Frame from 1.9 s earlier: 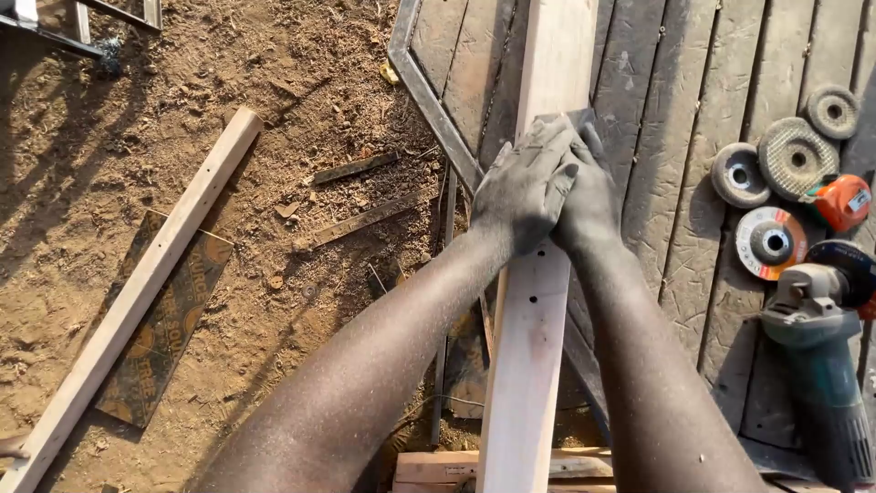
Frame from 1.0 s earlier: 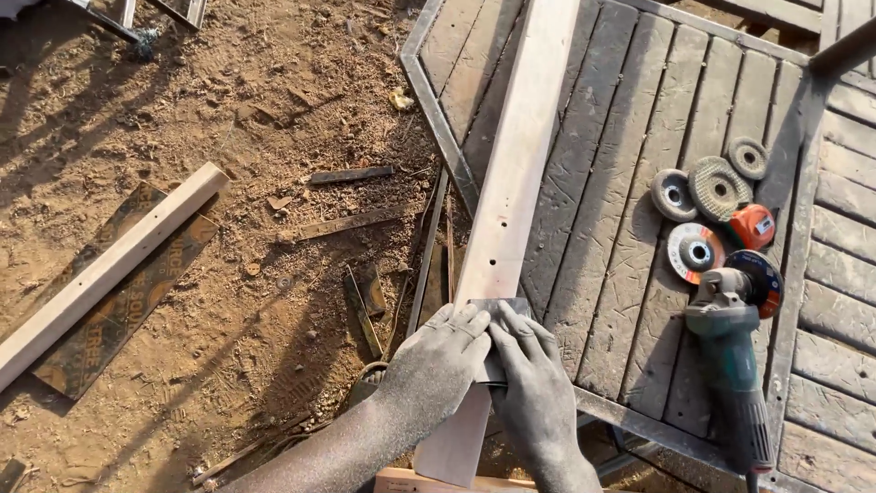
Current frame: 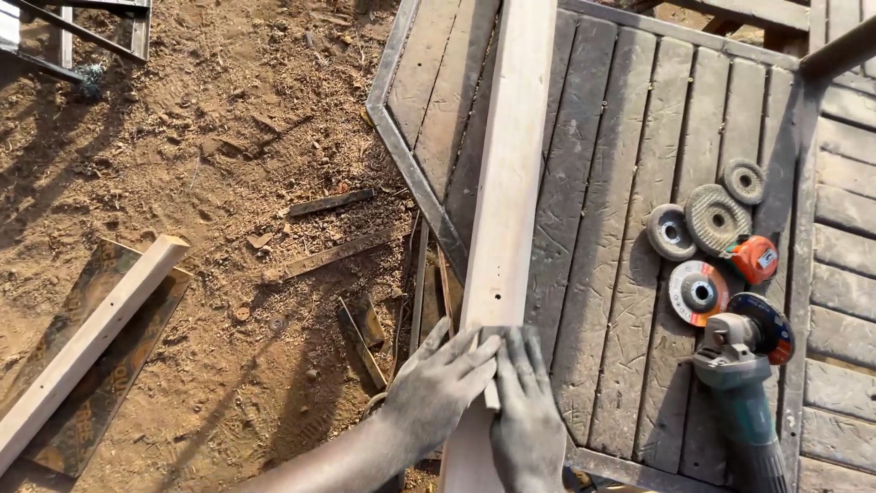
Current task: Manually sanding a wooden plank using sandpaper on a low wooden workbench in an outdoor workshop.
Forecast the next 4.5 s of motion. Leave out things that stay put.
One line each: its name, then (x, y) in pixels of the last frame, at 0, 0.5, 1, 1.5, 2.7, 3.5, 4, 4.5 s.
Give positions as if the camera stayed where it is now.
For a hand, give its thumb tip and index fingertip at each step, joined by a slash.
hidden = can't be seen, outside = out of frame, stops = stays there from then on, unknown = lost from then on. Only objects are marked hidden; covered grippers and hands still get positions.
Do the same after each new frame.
folded grey sandpaper: (505, 348) (521, 271) (513, 280) (485, 275) (485, 381) (465, 430) (470, 393) (481, 406)
left hand: (475, 378)/(492, 366) (496, 290)/(510, 287) (485, 304)/(504, 296) (447, 303)/(468, 281) (450, 433)/(466, 404) (442, 476)/(453, 451) (439, 430)/(458, 405) (448, 445)/(459, 416)
right hand: (511, 395)/(500, 343) (520, 314)/(522, 265) (520, 330)/(507, 274) (487, 311)/(472, 262) (481, 439)/(469, 388) (481, 476)/(452, 422) (482, 440)/(459, 385) (468, 450)/(456, 400)

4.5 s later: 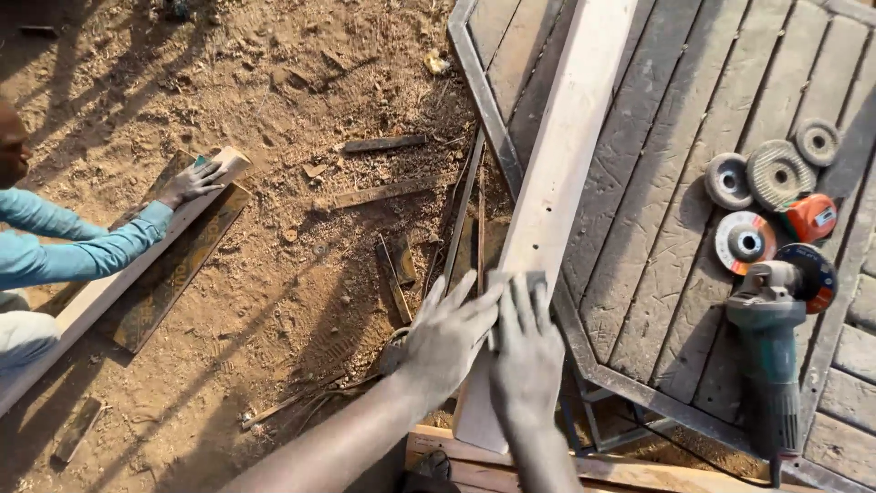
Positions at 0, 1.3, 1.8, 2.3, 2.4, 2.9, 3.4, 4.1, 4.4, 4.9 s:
folded grey sandpaper: (516, 289) outside (593, 48) (569, 168) (575, 150) outside outside (592, 52) (570, 137) (597, 78)
left hand: (481, 318)/(495, 294) outside (579, 89)/(585, 63) (549, 218)/(561, 169) (561, 203)/(561, 160) outside outside (563, 98)/(570, 71) (544, 187)/(554, 155) (585, 107)/(593, 84)
right hand: (498, 324)/(495, 279) outside (584, 98)/(591, 45) (571, 226)/(563, 168) (603, 204)/(567, 152) outside outside (578, 99)/(581, 57) (557, 191)/(560, 141) (591, 129)/(594, 81)

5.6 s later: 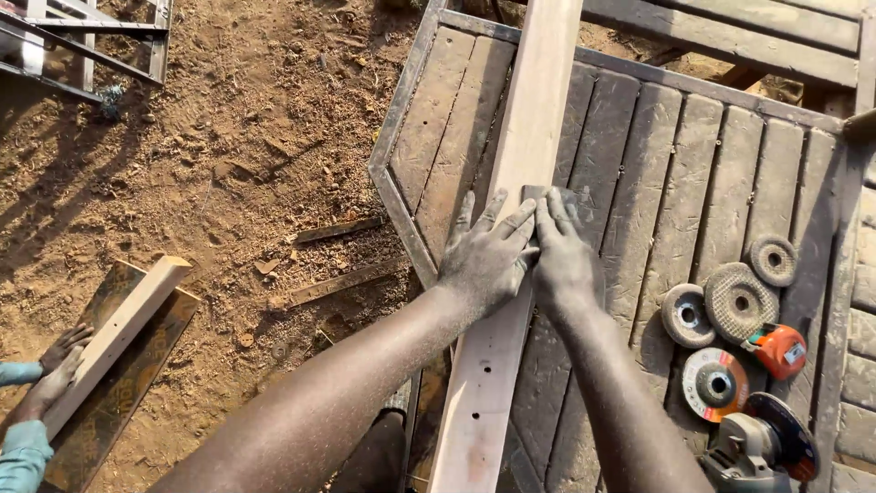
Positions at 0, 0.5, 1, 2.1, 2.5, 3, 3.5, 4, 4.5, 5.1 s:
folded grey sandpaper: (545, 204) (500, 379) (545, 85) (469, 379) (498, 215) (485, 240) (498, 225) (556, 146) outside (525, 233)
left hand: (526, 251)/(529, 227) (492, 467)/(486, 409) (530, 119)/(538, 88) (442, 447)/(452, 407) (472, 271)/(483, 230) (456, 290)/(470, 243) (480, 291)/(487, 233) (543, 196)/(559, 150) outside/(494, 437) (500, 281)/(512, 251)
right hand: (538, 256)/(539, 202) (504, 450)/(493, 378) (531, 116)/(539, 81) (460, 438)/(455, 383) (485, 275)/(489, 217) (468, 299)/(474, 234) (487, 289)/(493, 221) (569, 183)/(560, 132) (473, 472)/(503, 418) (506, 276)/(516, 243)

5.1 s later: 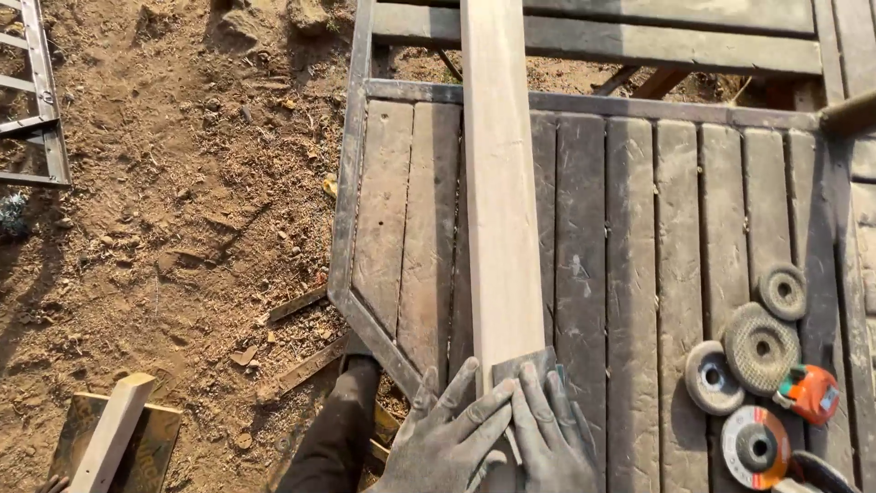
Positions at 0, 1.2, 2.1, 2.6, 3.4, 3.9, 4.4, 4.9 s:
folded grey sandpaper: (521, 374) (502, 146) (469, 88) outside (502, 85) (503, 190) outside outside
left hand: (509, 449)/(514, 403) (479, 211)/(491, 160) (467, 147)/(461, 98) outside (495, 131)/(499, 102) (489, 249)/(498, 212) outside outside
right hand: (514, 435)/(514, 385) (501, 202)/(499, 146) (477, 142)/(463, 88) outside (505, 132)/(498, 85) (501, 247)/(497, 190) outside outside

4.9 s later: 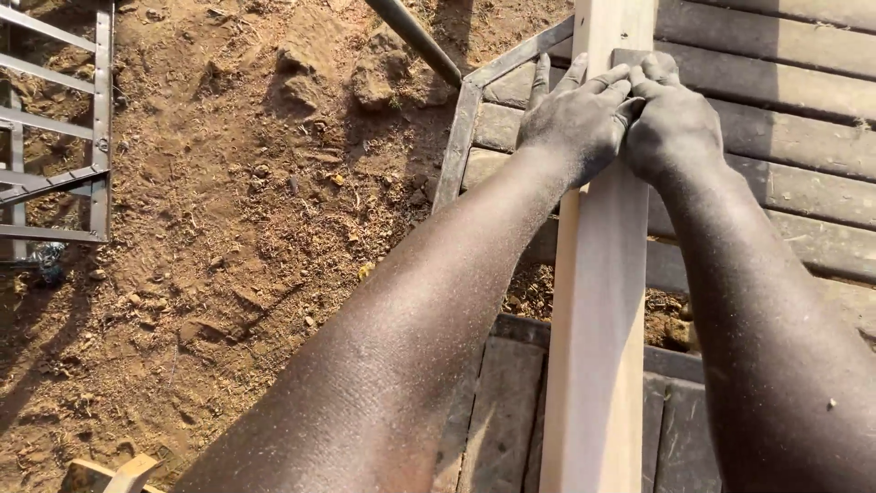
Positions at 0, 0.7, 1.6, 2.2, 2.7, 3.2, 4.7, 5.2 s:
folded grey sandpaper: (641, 68) outside (611, 287) (618, 243) outside outside outside outside
long pale wooden plank: (595, 383) (595, 383) (595, 383) (595, 383) (595, 383) (595, 383) (590, 389) outside
left hand: (625, 112)/(644, 78) outside (598, 348)/(595, 313) (591, 307)/(601, 265) outside outside outside outside
right hand: (633, 117)/(635, 72) outside/(600, 483) (608, 335)/(604, 279) (607, 294)/(606, 234) outside outside outside outside

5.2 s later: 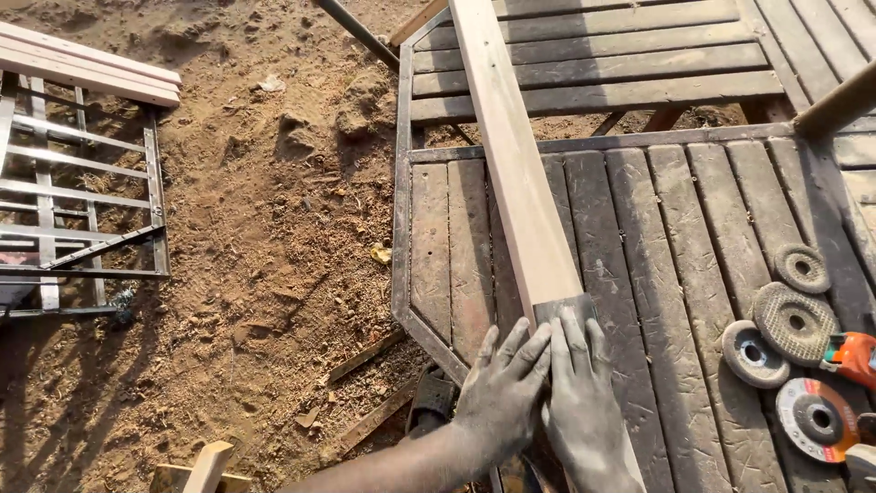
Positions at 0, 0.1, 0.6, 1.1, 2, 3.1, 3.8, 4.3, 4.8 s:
folded grey sandpaper: (563, 318) (592, 381) (610, 390) (472, 43) (537, 226) (503, 111) (484, 83) (484, 111) (497, 138)
long pale wooden plank: (541, 253) (569, 319) (583, 348) (515, 178) (519, 164) (517, 194) stops
left hand: (540, 400)/(556, 343) (571, 453)/(581, 414) (575, 430)/(599, 399) (478, 95)/(472, 56) (480, 53)/(456, 66) (459, 93)/(454, 109) (453, 84)/(451, 67) (443, 73)/(447, 58) (439, 65)/(446, 55)
right hand: (553, 392)/(558, 323) (581, 438)/(584, 386) (572, 392)/(578, 361) (473, 75)/(470, 49) (522, 244)/(525, 228) (512, 144)/(501, 102) (469, 113)/(476, 79) (478, 131)/(472, 104) (508, 166)/(484, 124)

